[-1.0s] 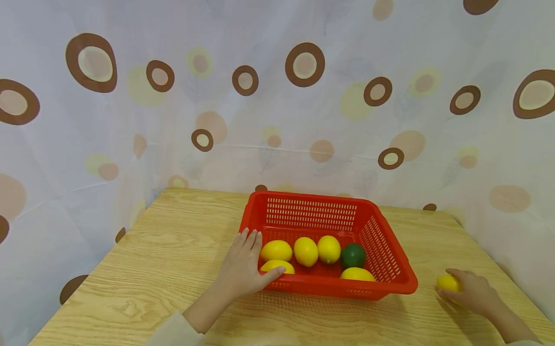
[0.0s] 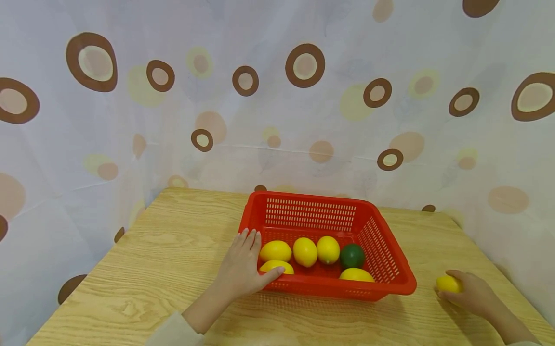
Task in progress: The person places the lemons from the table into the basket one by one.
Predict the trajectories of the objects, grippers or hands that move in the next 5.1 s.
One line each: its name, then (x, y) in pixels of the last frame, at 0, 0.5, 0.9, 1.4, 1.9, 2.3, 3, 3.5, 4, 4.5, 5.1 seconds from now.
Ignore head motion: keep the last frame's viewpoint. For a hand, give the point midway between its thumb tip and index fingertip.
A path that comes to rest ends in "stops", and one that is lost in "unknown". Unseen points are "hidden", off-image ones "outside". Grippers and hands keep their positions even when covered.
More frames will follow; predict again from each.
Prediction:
yellow lemon: (449, 284) (447, 280) (445, 277) (441, 272) (436, 267) (432, 258) (422, 244) (418, 236) (413, 231) (403, 227) (394, 225)
right hand: (443, 278) (440, 273) (438, 269) (434, 265) (430, 259) (425, 253) (416, 240) (412, 233) (406, 228) (395, 223) (389, 223)

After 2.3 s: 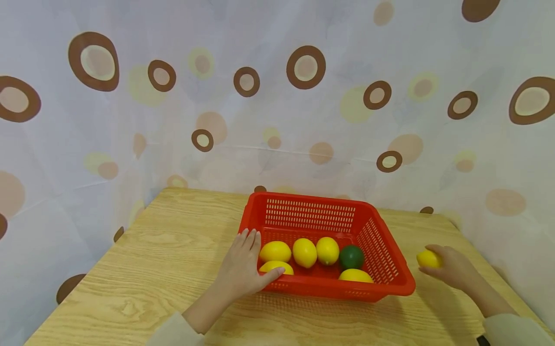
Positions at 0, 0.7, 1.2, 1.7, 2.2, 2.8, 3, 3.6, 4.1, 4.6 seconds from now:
yellow lemon: (430, 259) (421, 245) (417, 238) (412, 232) (402, 228) (394, 227) (389, 227) (379, 227) (370, 230) (365, 233)
right hand: (423, 255) (414, 242) (410, 235) (405, 229) (395, 225) (388, 224) (384, 223) (374, 223) (365, 226) (361, 230)

